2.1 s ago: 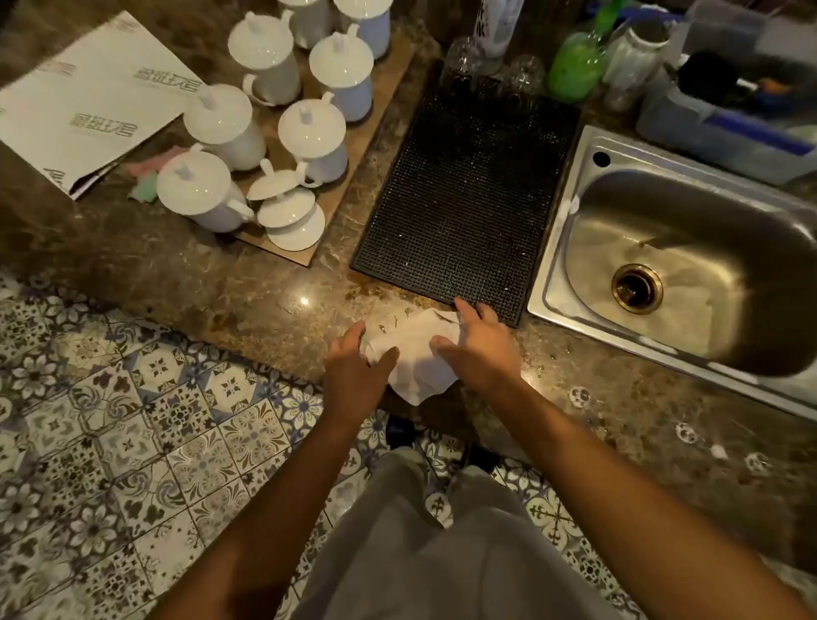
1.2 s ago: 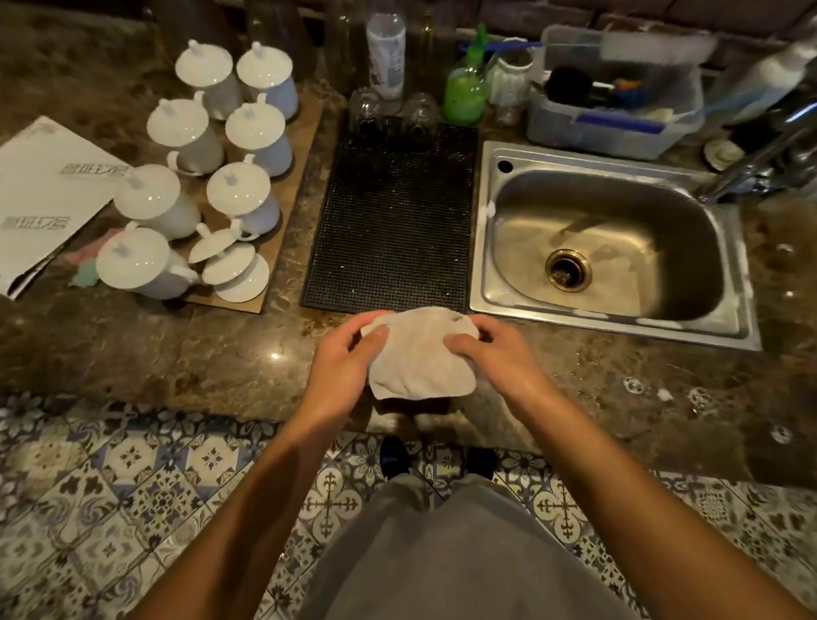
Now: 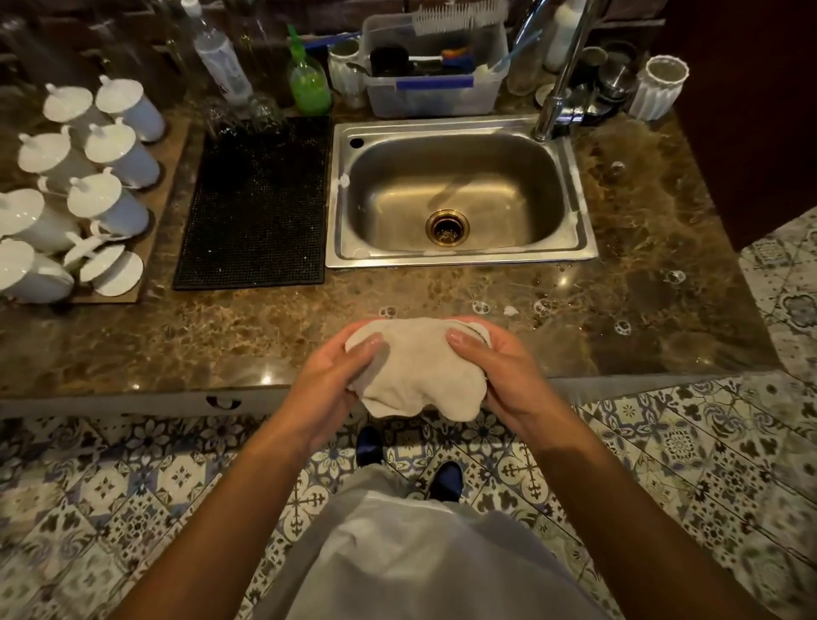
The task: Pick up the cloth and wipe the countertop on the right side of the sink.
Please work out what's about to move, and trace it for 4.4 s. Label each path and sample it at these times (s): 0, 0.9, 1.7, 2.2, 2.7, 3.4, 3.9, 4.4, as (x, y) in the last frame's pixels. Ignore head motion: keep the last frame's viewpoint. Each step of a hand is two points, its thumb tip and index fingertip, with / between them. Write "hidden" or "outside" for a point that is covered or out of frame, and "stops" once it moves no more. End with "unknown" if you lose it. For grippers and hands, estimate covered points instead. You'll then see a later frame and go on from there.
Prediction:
white cloth: (419, 367) (356, 326) (371, 307) (396, 299) (484, 299) (529, 315) (514, 305) (482, 312)
left hand: (375, 345)/(384, 326) (347, 301)/(342, 284) (332, 308)/(316, 285) (328, 306)/(320, 284) (325, 309)/(308, 284) (360, 324)/(341, 297) (420, 305)/(401, 276) (435, 304)/(416, 278)
right hand: (449, 337)/(437, 324) (371, 305)/(375, 303) (370, 319)/(371, 291) (385, 299)/(392, 270) (471, 295)/(495, 276) (514, 309)/(535, 294) (504, 305)/(517, 280) (466, 311)/(472, 281)

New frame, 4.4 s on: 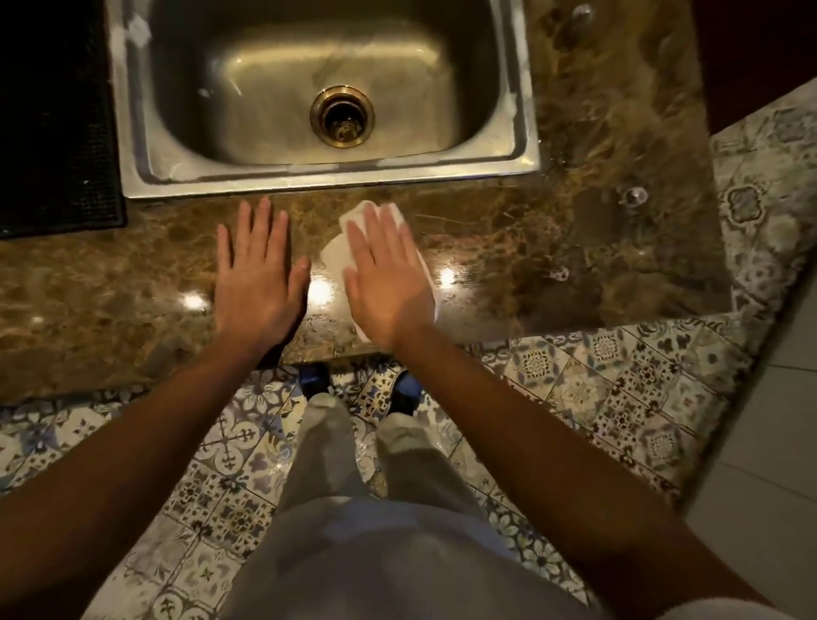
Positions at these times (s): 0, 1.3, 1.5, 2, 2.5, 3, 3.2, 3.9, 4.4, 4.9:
white cloth: (373, 262) (463, 239) (587, 258) (577, 221) (638, 137) (699, 206) (681, 202) (621, 142) (572, 60) (635, 135)
left hand: (303, 254)/(275, 211) (393, 228)/(377, 185) (396, 229)/(379, 184) (507, 191)/(490, 146) (530, 180)/(512, 138) (543, 185)/(524, 139) (545, 184)/(525, 137) (539, 185)/(522, 140) (541, 187)/(521, 140) (571, 175)/(541, 131)
right hand: (348, 263)/(358, 214) (447, 233)/(462, 194) (573, 250)/(595, 224) (565, 217)/(579, 180) (629, 125)/(644, 91) (715, 187)/(730, 165) (652, 187)/(679, 161) (601, 137)/(606, 104) (546, 63)/(535, 37) (609, 139)/(610, 100)

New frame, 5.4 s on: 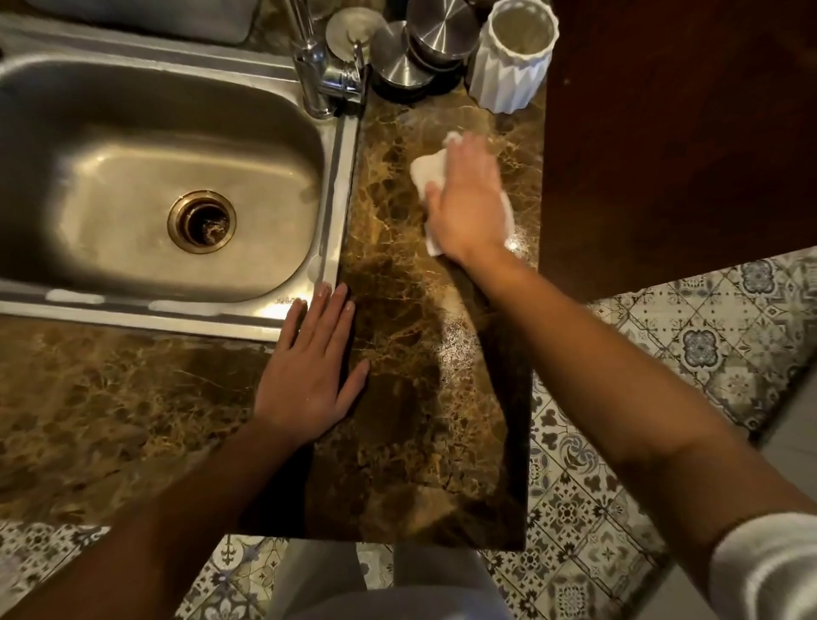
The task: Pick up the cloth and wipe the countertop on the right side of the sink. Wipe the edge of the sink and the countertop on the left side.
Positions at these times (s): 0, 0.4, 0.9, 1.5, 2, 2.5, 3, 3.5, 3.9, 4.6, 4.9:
white cloth: (457, 194) (468, 269) (427, 347) (414, 265) (398, 335) (356, 270) (332, 181) (309, 315) (307, 265) (290, 315) (259, 352)
left hand: (364, 357)/(344, 298) (365, 357)/(345, 298) (364, 354)/(342, 298) (365, 353)/(344, 296) (224, 382)/(178, 332) (169, 374)/(129, 326) (151, 362)/(93, 329) (150, 361)/(92, 328) (149, 363)/(92, 328) (90, 355)/(34, 313) (80, 341)/(22, 302)
right hand: (433, 181)/(458, 137) (458, 261)/(473, 216) (406, 346)/(408, 296) (397, 260)/(407, 212) (385, 322)/(387, 286) (355, 224)/(362, 199) (309, 152)/(309, 137) (271, 328)/(271, 296) (271, 268)/(285, 236) (272, 314)/(284, 285) (233, 347)/(244, 313)

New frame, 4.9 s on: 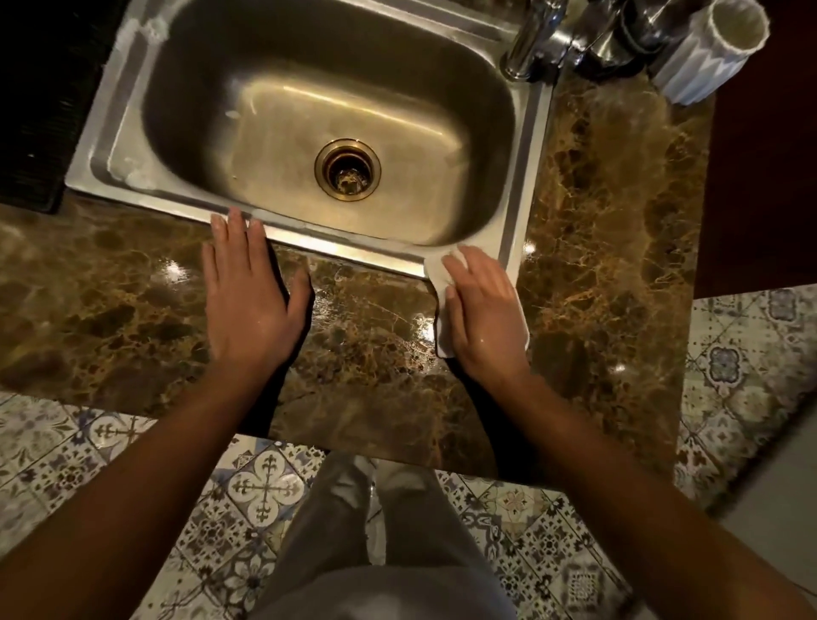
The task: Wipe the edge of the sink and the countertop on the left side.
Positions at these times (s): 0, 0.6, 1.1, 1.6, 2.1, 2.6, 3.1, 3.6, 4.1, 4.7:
white cloth: (467, 294) (450, 282) (451, 276) (416, 269) (223, 224) (323, 249) (207, 216) (151, 179) (144, 182) (133, 20)
left hand: (298, 262)/(245, 216) (302, 264)/(246, 216) (298, 264)/(245, 216) (192, 238)/(137, 185) (154, 223)/(99, 170) (146, 227)/(92, 172) (80, 201)/(55, 151) (40, 145)/(10, 97) (30, 134)/(16, 93) (24, 78)/outside
right hand: (451, 285)/(447, 257) (428, 268)/(429, 239) (438, 277)/(435, 243) (396, 257)/(395, 231) (194, 203)/(196, 175) (298, 228)/(310, 210) (188, 199)/(198, 174) (114, 138)/(156, 114) (127, 180)/(166, 157) outside/(175, 0)

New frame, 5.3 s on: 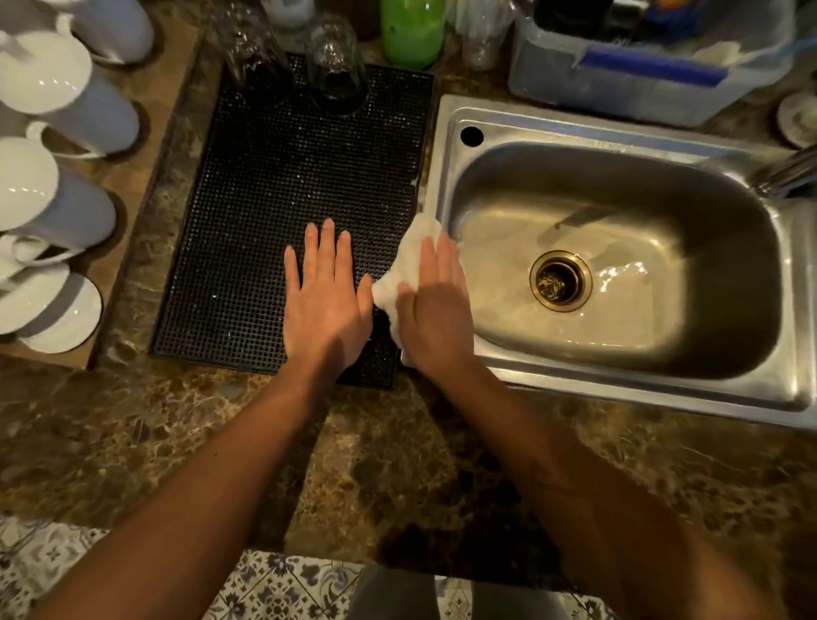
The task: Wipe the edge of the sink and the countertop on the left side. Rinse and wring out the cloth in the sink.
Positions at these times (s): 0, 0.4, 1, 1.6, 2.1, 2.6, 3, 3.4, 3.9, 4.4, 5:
white cloth: (416, 279) (433, 153) (425, 189) (454, 336) (468, 336) (637, 383) (574, 381) (528, 389) (694, 442) outside outside
left hand: (359, 274)/(334, 231) (357, 273)/(334, 232) (358, 273)/(335, 233) (360, 275)/(336, 234) (360, 274)/(335, 232) (372, 297)/(339, 255) (385, 368)/(350, 319) (406, 365)/(384, 326) (724, 474)/(651, 410) outside outside
right hand: (408, 282)/(429, 243) (425, 156)/(432, 117) (426, 187)/(431, 152) (459, 351)/(456, 314) (443, 325)/(462, 328) (620, 367)/(611, 373) (546, 380)/(547, 358) (535, 376)/(524, 345) (752, 428)/(724, 400) outside outside

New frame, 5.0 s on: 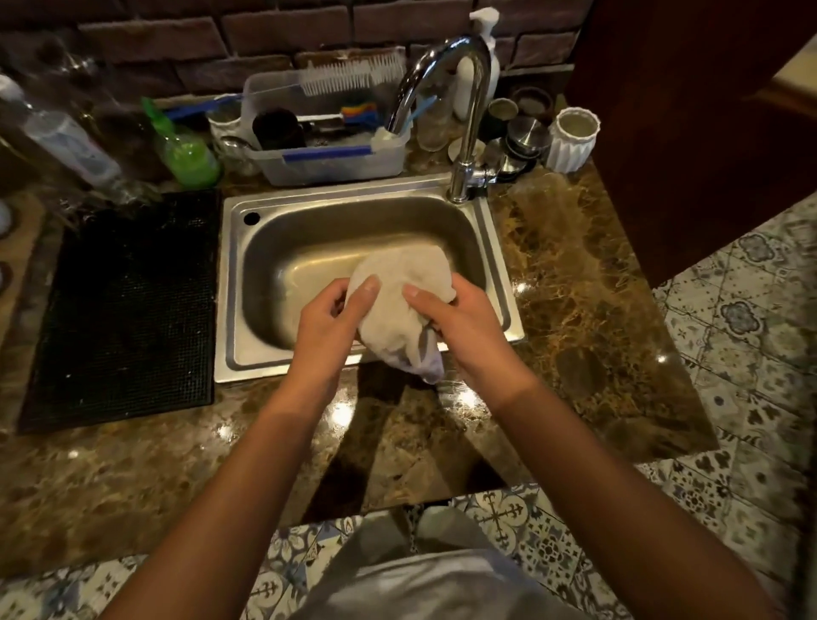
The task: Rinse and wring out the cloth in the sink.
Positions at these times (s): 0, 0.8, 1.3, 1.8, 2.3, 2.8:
white cloth: (402, 307) (379, 239) (399, 227) (388, 233) (366, 258) (369, 236)
left hand: (371, 280)/(377, 283) (363, 216)/(360, 207) (383, 195)/(380, 189) (383, 191)/(382, 195) (364, 211)/(376, 226) (334, 242)/(357, 259)
right hand: (408, 293)/(408, 275) (492, 163)/(511, 163) (500, 155)/(497, 180) (507, 161)/(511, 169) (376, 223)/(378, 225) (365, 195)/(359, 197)

